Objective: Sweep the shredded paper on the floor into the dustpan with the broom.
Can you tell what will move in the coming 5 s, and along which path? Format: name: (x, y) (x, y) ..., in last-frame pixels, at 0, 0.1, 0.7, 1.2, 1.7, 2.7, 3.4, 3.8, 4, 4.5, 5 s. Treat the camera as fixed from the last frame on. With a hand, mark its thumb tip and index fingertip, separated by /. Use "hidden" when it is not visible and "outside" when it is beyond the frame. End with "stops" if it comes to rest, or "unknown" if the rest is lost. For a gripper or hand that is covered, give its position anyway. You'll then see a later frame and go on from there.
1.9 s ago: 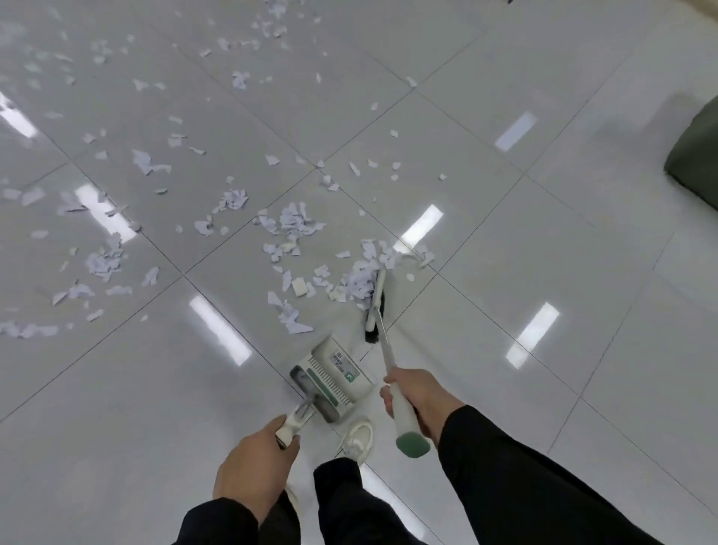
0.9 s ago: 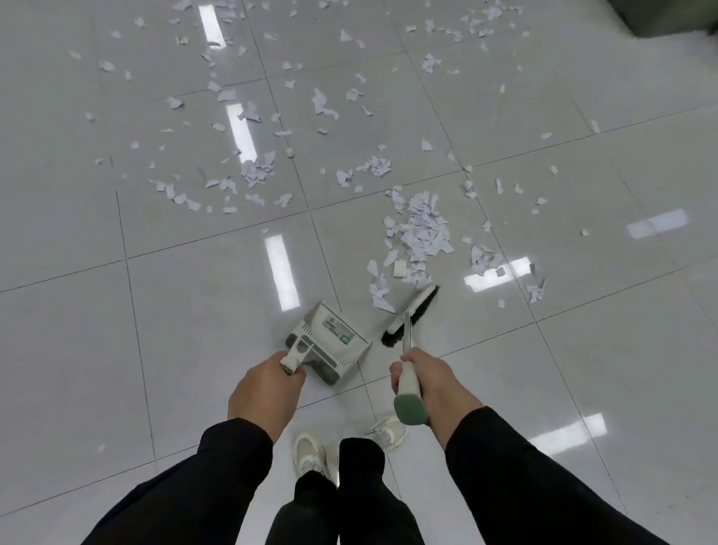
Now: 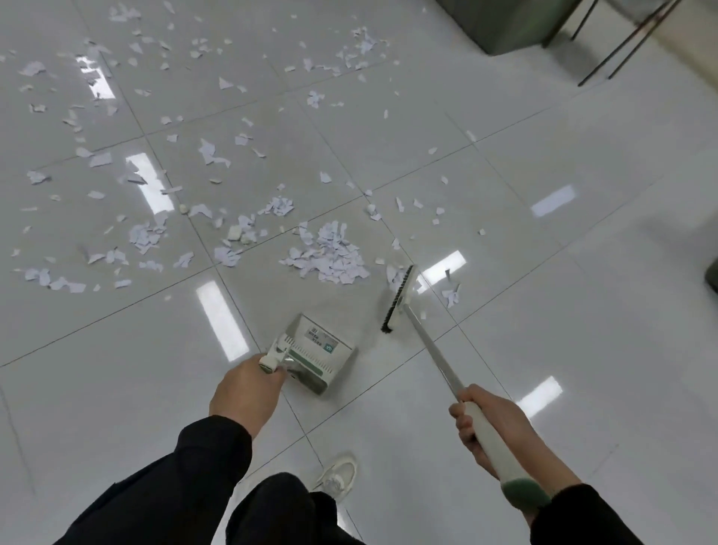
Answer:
white and green broom: (440, 362) (473, 352) (454, 266) (473, 225) (484, 243) (301, 160) (526, 150) (509, 131) (461, 120) (380, 82) (456, 53)
white long-handled dustpan: (314, 353) (334, 334) (376, 247) (402, 241) (374, 246) (247, 207) (402, 152) (423, 130) (407, 118) (356, 105) (392, 75)
pile of shredded white paper: (329, 255) (329, 255) (329, 255) (329, 255) (329, 255) (241, 126) (267, 217) stops
left hand: (279, 365)/(278, 379) (301, 342)/(301, 354) (359, 252)/(358, 258) (370, 253)/(374, 262) (324, 274)/(331, 291) (231, 238)/(232, 248) (374, 162)/(378, 168) (409, 150)/(416, 152) (400, 142)/(407, 144) (346, 127)/(353, 130) (377, 89)/(381, 95)
right hand: (455, 397)/(450, 399) (481, 390)/(477, 392) (441, 289)/(442, 288) (482, 251)/(483, 248) (489, 267)/(492, 261) (305, 176)/(308, 172) (523, 168)/(523, 168) (512, 148)/(512, 143) (456, 139)/(455, 134) (382, 98)/(379, 94) (467, 69)/(468, 67)

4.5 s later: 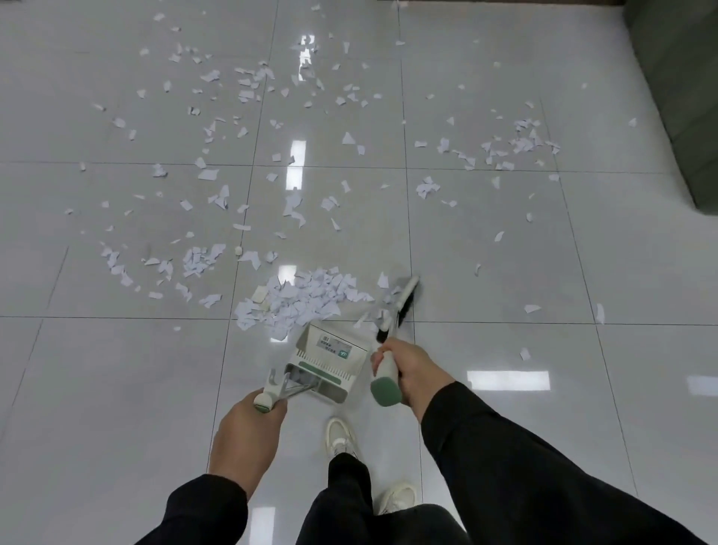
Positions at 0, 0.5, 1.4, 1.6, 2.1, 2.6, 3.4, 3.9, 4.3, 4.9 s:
white and green broom: (390, 331) (528, 353) (620, 259) (662, 249) outside (542, 194) (631, 127) (656, 115) (601, 89) outside
white long-handled dustpan: (325, 363) (406, 339) (557, 260) (576, 243) (564, 209) (490, 182) (518, 147) (561, 120) (575, 123) (659, 128)
left hand: (280, 401)/(283, 412) (366, 355)/(363, 369) (527, 288)/(533, 295) (543, 265)/(546, 271) (525, 209)/(525, 217) (465, 197)/(468, 198) (498, 160)/(498, 165) (550, 145)/(557, 146) (578, 151)/(580, 155) (649, 141)/(656, 146)
right hand: (379, 357)/(379, 349) (528, 394)/(530, 394) (612, 281)/(610, 279) (664, 281)/(664, 278) outside (535, 215)/(530, 219) (647, 139)/(642, 144) (654, 130)/(651, 131) (609, 106)/(607, 105) outside

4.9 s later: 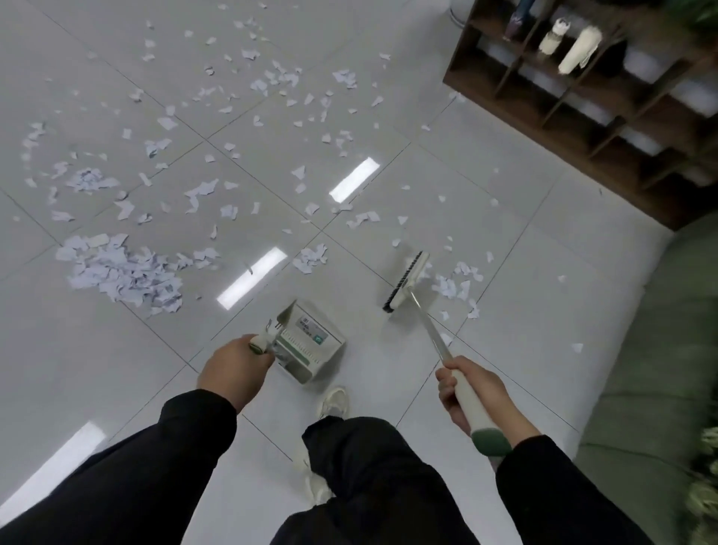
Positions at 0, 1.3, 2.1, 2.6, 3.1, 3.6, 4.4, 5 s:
white and green broom: (438, 340) (574, 304) (627, 297) (583, 235) (676, 299) (635, 256) (667, 241) (567, 188)
white long-handled dustpan: (305, 342) (486, 315) (558, 275) (517, 222) (562, 226) (601, 233) (601, 217) (553, 219)
left hand: (268, 346)/(267, 357) (455, 314)/(454, 322) (529, 267)/(524, 274) (504, 236)/(506, 237) (544, 233)/(543, 235) (588, 240)/(583, 245) (585, 217)/(580, 224) (538, 238)/(538, 243)
right hand: (440, 364)/(441, 363) (575, 330)/(575, 329) (618, 318)/(620, 318) (589, 259)/(589, 259) (675, 313)/(673, 314) (642, 280)/(636, 279) (664, 262)/(665, 259) (578, 215)/(581, 211)

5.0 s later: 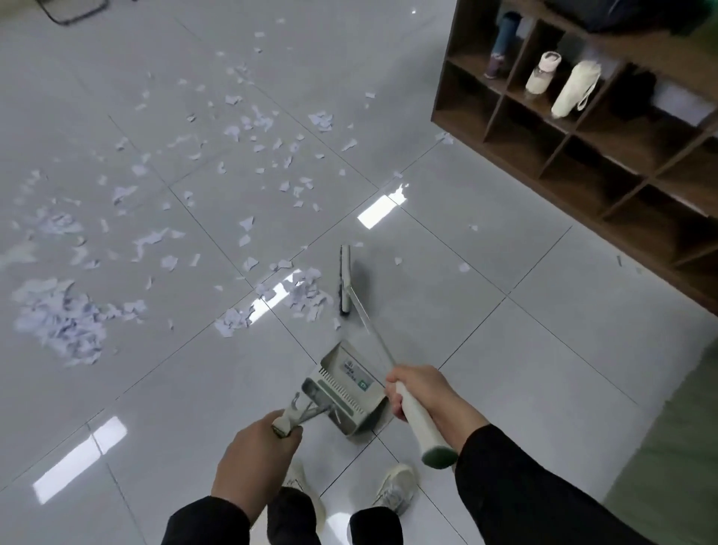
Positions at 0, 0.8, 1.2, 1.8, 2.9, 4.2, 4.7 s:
white and green broom: (379, 343) (576, 354) (460, 243) (519, 163) (397, 224) (314, 264) (456, 131)
white long-handled dustpan: (346, 389) (415, 294) (404, 231) (414, 162) (412, 267) (327, 349) (362, 188)
left hand: (295, 427)/(298, 432) (376, 305)/(379, 303) (389, 241)/(391, 240) (406, 180)/(406, 186) (412, 301)/(418, 312) (347, 389)/(359, 396) (357, 213)/(365, 219)
right hand: (387, 386)/(387, 385) (569, 387)/(566, 388) (447, 262)/(443, 265) (534, 190)/(537, 185) (416, 242)/(416, 235) (341, 268)/(345, 263) (476, 145)/(478, 146)

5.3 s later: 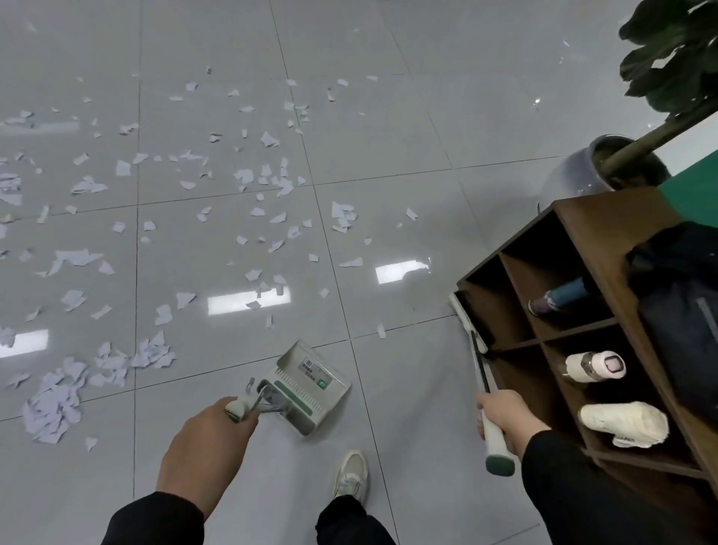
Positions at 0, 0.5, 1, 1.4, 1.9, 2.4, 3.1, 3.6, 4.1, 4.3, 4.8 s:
white and green broom: (482, 376) (322, 341) (271, 326) (154, 326) (161, 266) (400, 204) (312, 138) (440, 135) (314, 128) (252, 101) (298, 66)
white long-handled dustpan: (305, 388) (257, 347) (130, 361) (38, 356) (76, 328) (237, 221) (282, 174) (316, 128) (260, 103) (225, 96) (203, 68)
left hand: (251, 406)/(246, 431) (241, 377)/(237, 390) (94, 353)/(77, 374) outside (27, 374)/(10, 385) (197, 255)/(190, 263) (243, 200)/(245, 203) (285, 145)/(284, 152) (240, 124)/(242, 124) (214, 119)/(216, 115) (188, 89)/(187, 88)
right hand: (482, 408)/(480, 409) (310, 379)/(310, 383) (280, 360)/(286, 368) (142, 363)/(145, 357) (173, 298)/(180, 299) (399, 231)/(398, 231) (323, 161)/(321, 159) (443, 156)/(442, 156) (307, 145)/(307, 151) (252, 116)/(250, 123) (307, 82)/(307, 85)

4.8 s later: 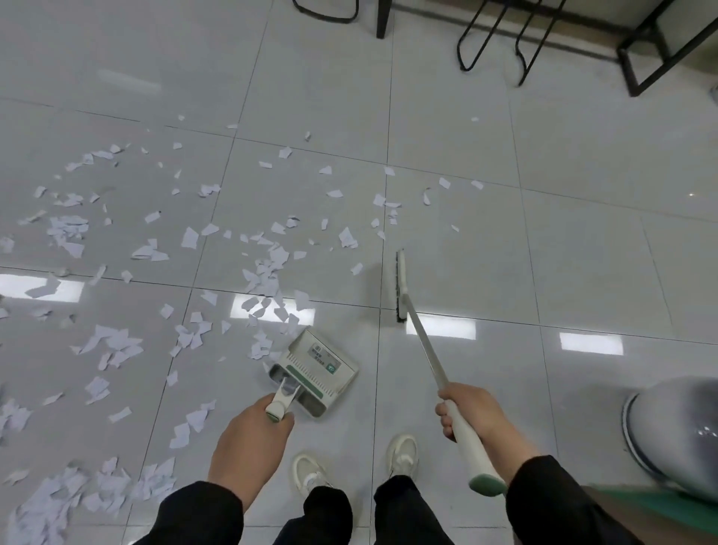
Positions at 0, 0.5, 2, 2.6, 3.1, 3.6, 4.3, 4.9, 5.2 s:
white and green broom: (433, 360) (417, 307) (413, 148) (545, 96) (550, 98) (456, 71) (537, 6) (547, 9) (496, 3)
white long-handled dustpan: (313, 373) (389, 320) (400, 158) (457, 111) (476, 94) (459, 90) (475, 24) outside outside
left hand: (287, 413)/(286, 427) (359, 348)/(357, 361) (391, 174)/(392, 177) (446, 121)/(447, 122) (463, 107)/(469, 109) (459, 102)/(464, 107) (475, 27)/(466, 32) (476, 6)/(480, 8) (462, 10)/(467, 10)
right hand: (441, 401)/(440, 403) (408, 331)/(405, 331) (423, 165)/(417, 173) (557, 110)/(562, 113) (554, 111)/(554, 112) (468, 83)/(469, 86) (550, 25)/(553, 24) (559, 21)/(557, 21) (511, 17)/(506, 20)

